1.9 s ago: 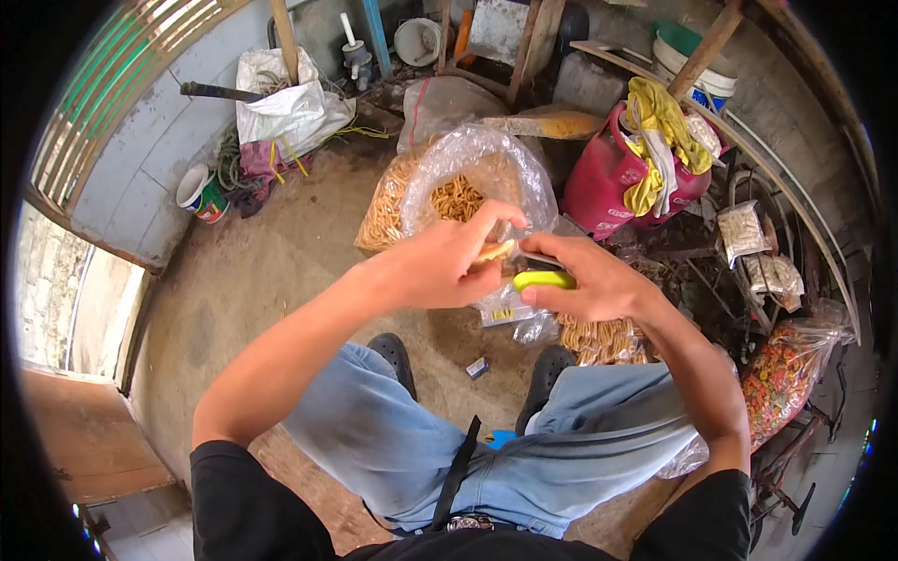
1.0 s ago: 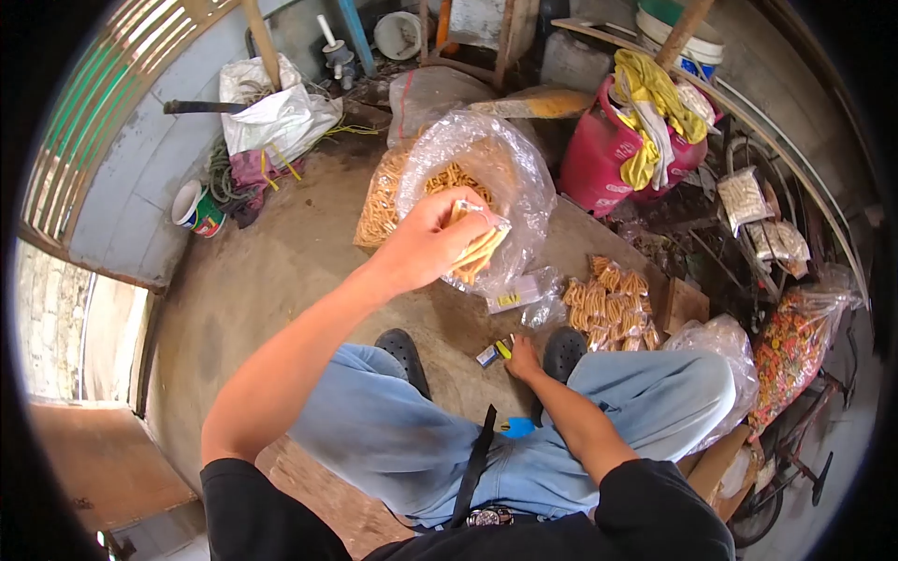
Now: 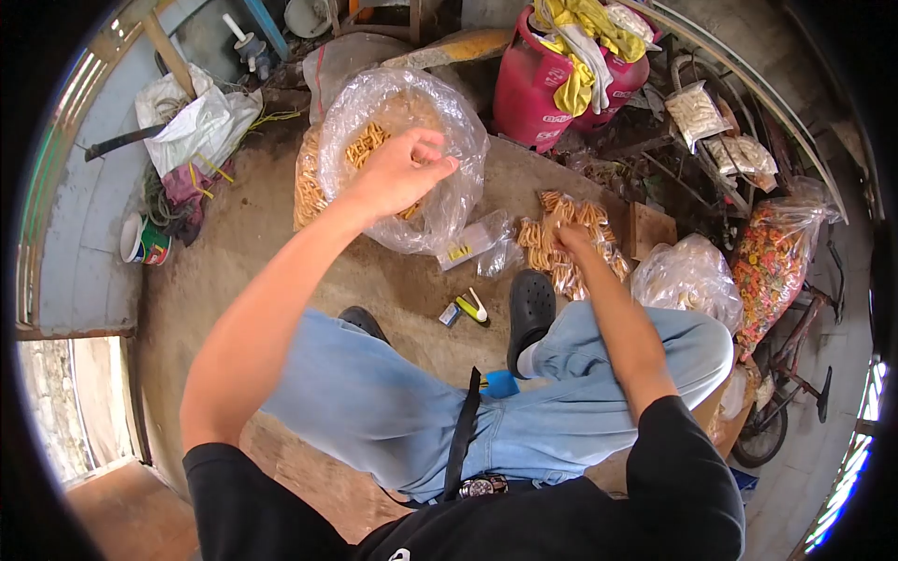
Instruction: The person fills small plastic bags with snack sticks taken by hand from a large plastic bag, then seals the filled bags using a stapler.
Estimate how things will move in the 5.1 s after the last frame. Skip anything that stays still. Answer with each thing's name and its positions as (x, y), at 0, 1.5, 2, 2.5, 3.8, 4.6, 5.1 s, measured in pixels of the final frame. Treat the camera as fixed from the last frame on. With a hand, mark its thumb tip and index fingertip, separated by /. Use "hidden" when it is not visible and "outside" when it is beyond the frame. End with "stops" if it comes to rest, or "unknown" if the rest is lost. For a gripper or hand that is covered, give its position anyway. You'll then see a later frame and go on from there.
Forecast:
small clear plastic bag: hidden hidden hidden hidden (375, 105) (387, 144) (403, 170)
left hand: (450, 165)/(434, 144) (371, 179)/(363, 163) (358, 181)/(351, 165) (356, 188)/(348, 168) (379, 117)/(404, 113) (354, 151)/(359, 146) (381, 186)/(380, 189)
right hand: (554, 227)/(556, 229) (476, 265)/(494, 230) (492, 233)/(499, 232) (477, 246)/(490, 232) (438, 122)/(430, 121) (419, 141)/(411, 104) (428, 139)/(414, 107)

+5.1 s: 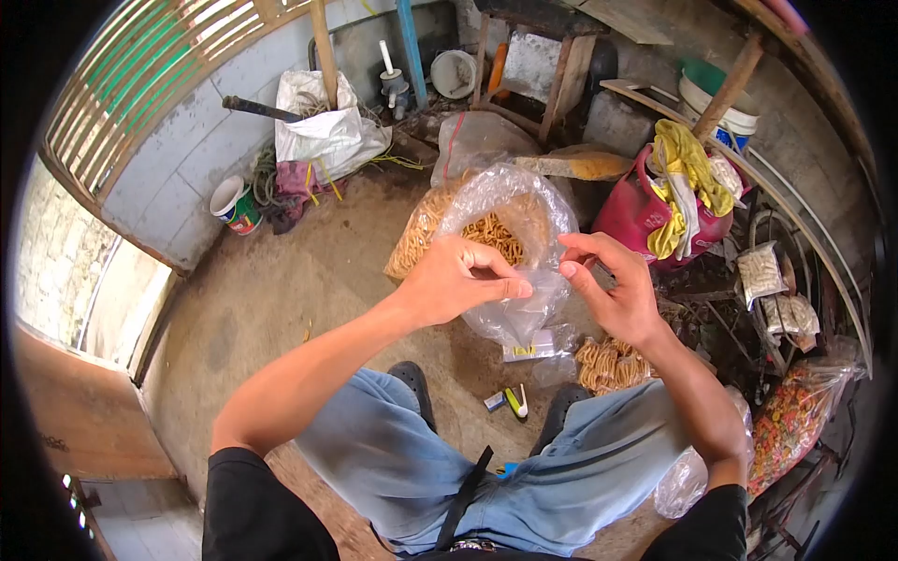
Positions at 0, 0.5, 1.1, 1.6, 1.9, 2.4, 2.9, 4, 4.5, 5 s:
small clear plastic bag: (540, 285) (551, 283) (534, 293) (539, 286) (546, 245) (533, 240) (531, 243) (540, 240) (535, 235) (529, 273)
left hand: (520, 290)/(516, 291) (539, 285)/(546, 272) (542, 284)/(542, 281) (527, 235)/(548, 270) (528, 254)/(533, 242) (520, 227)/(506, 257) (512, 232)/(503, 279) (486, 214)/(489, 259) (497, 219)/(507, 219) (489, 263)/(501, 264)
right hand: (567, 270)/(565, 240) (581, 271)/(580, 252) (556, 317)/(558, 298) (568, 281)/(555, 261) (594, 242)/(577, 229) (586, 274)/(559, 262) (573, 288)/(554, 261) (602, 244)/(574, 235) (600, 244)/(563, 234) (576, 305)/(562, 290)

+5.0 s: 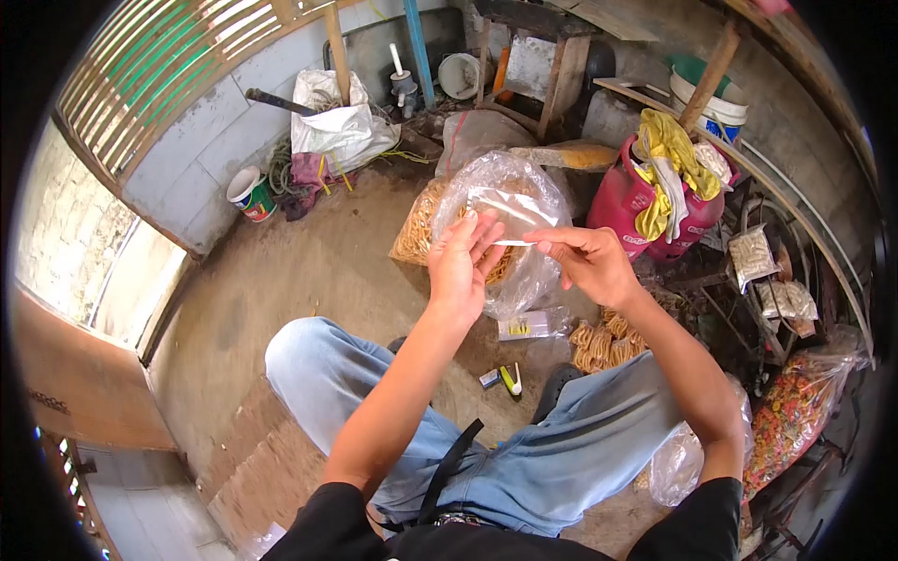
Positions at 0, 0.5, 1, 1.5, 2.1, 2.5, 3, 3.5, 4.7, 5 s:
small clear plastic bag: (502, 220) (475, 255) (448, 288) (450, 306) (443, 296) (449, 293) (453, 288) (451, 291) stops
left hand: (469, 214)/(481, 217) (446, 243)/(465, 232) (427, 274)/(438, 271) (431, 289)/(439, 286) (426, 283)/(437, 275) (432, 281)/(440, 277) (439, 275)/(446, 272) (437, 277)/(444, 275) stops
right hand: (544, 246)/(530, 233) (501, 289)/(489, 273) (469, 316)/(460, 305) (485, 380)/(472, 355) (524, 279)/(525, 279) (484, 273)/(483, 268) (496, 252)/(492, 247) (521, 235)/(517, 231) (505, 249)/(501, 247) (516, 251)/(509, 243)

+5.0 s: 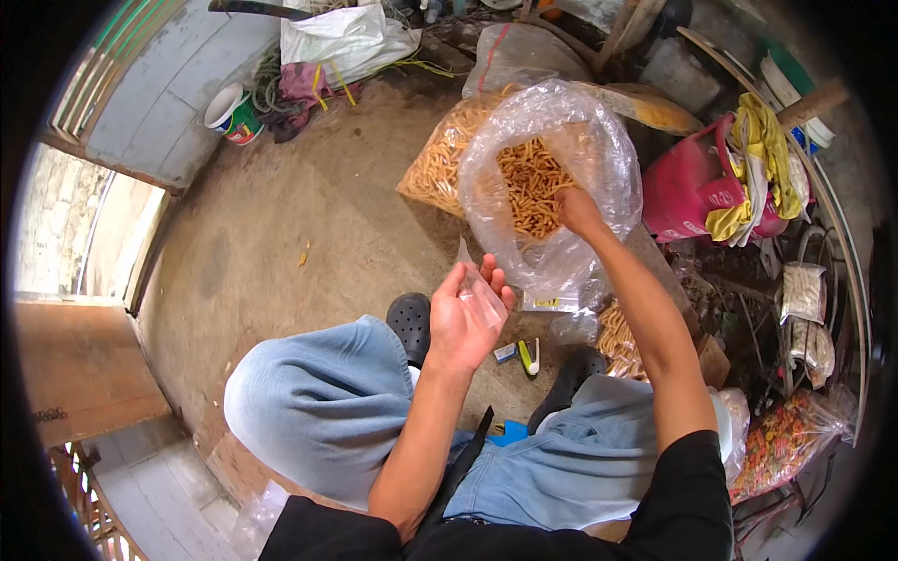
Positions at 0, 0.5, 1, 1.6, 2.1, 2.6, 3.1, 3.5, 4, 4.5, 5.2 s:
small clear plastic bag: (480, 289) (479, 289) (486, 279) (480, 279) (505, 285) (499, 281) (511, 278) (513, 291) (514, 291) (526, 297) (528, 293)
few yellow snack sticks: hidden hidden (560, 201) (623, 293) (593, 322) (582, 317) (561, 307) (541, 316) (512, 303) (502, 296) (514, 296)
left hand: (461, 264)/(472, 266) (461, 265)/(474, 264) (477, 267)/(490, 260) (475, 273)/(488, 270) (501, 285)/(515, 279) (496, 283)/(512, 277) (500, 287)/(516, 277) (513, 299)/(531, 276) (513, 303)/(528, 279) (515, 304)/(548, 286) (485, 289)/(528, 263)
right hand: (562, 213)/(554, 200) (548, 221)/(546, 221) (568, 197)/(561, 193) (666, 301)/(660, 281) (641, 339)/(640, 311) (630, 329)/(631, 304) (606, 319)/(604, 296) (575, 334)/(580, 315) (561, 343)/(551, 320) (556, 350)/(539, 319) (567, 335)/(557, 317)

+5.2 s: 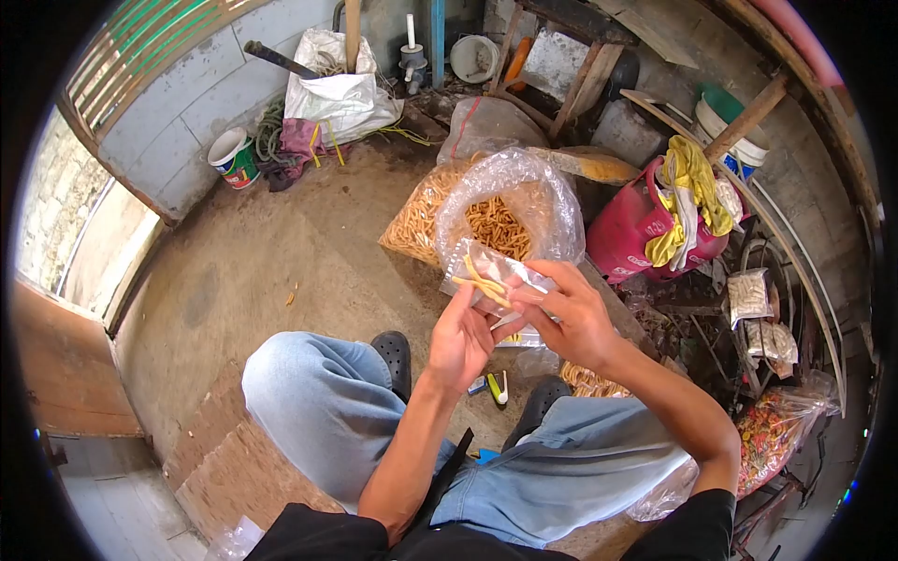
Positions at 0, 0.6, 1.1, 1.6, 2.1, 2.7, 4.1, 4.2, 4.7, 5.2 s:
small clear plastic bag: (494, 282) (500, 289) (498, 282) (495, 287) (497, 295) (484, 285) (463, 307) stops
few yellow snack sticks: (484, 285) (481, 291) (492, 287) (478, 288) (468, 286) (470, 294) (461, 310) (460, 311) (461, 308) (461, 300)
left hand: (464, 282)/(493, 265) (486, 299)/(509, 278) (490, 295)/(474, 266) (487, 295)/(480, 268) (481, 292)/(477, 270) (448, 279)/(482, 273) (445, 297)/(461, 290) stops
right hand: (524, 311)/(515, 292) (520, 319)/(510, 301) (524, 296)/(519, 279) (517, 312)/(510, 293) (514, 321)/(509, 304) (513, 314)/(504, 298) (519, 255)/(516, 251) (519, 251)/(516, 247) (502, 252)/(503, 249) (502, 257)/(502, 256)

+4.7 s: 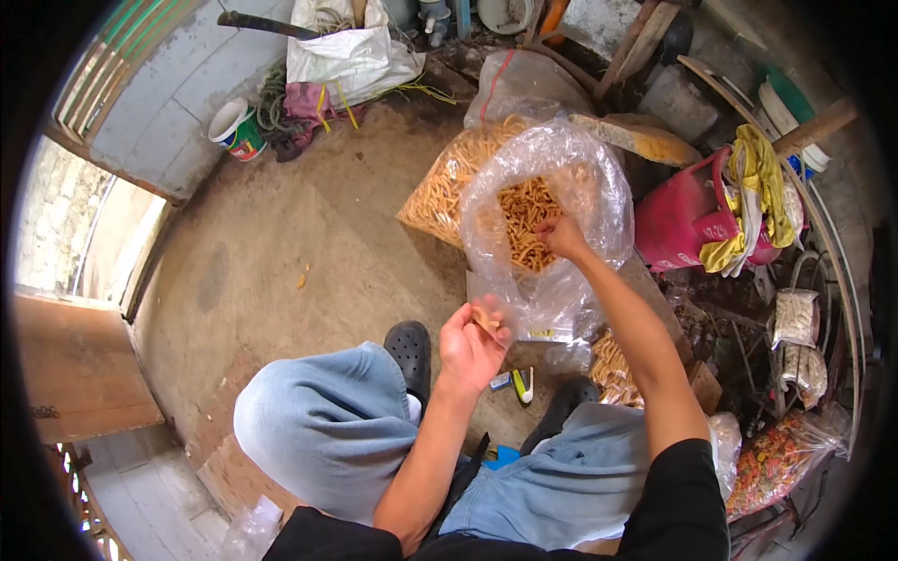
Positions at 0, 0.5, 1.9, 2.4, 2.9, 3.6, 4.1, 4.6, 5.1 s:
small clear plastic bag: (490, 318) (490, 313) (501, 315) (514, 322) (512, 317) (514, 339) (516, 336) (505, 341) (459, 320)
few yellow snack sticks: (485, 321) (485, 313) (495, 322) (508, 327) (505, 332) (496, 346) (499, 344) (502, 355) (457, 328)
few yellow snack sticks: hidden hidden (570, 345) (543, 328) (521, 325) (510, 340) (510, 330) (506, 347) (459, 320)
left hand: (468, 305)/(478, 305) (467, 302)/(479, 299) (464, 318)/(470, 310) (479, 323)/(491, 311) (481, 333)/(485, 308) (496, 341)/(496, 310) (509, 359)/(507, 319) (473, 333)/(483, 308) (434, 305)/(451, 292)
right hand: (539, 238)/(539, 234) (538, 245)/(538, 243) (605, 361)/(605, 350) (568, 346)/(567, 325) (569, 342)/(557, 320) (554, 385)/(532, 363) (557, 361)/(549, 347) (546, 370)/(539, 364) (559, 360)/(551, 345)

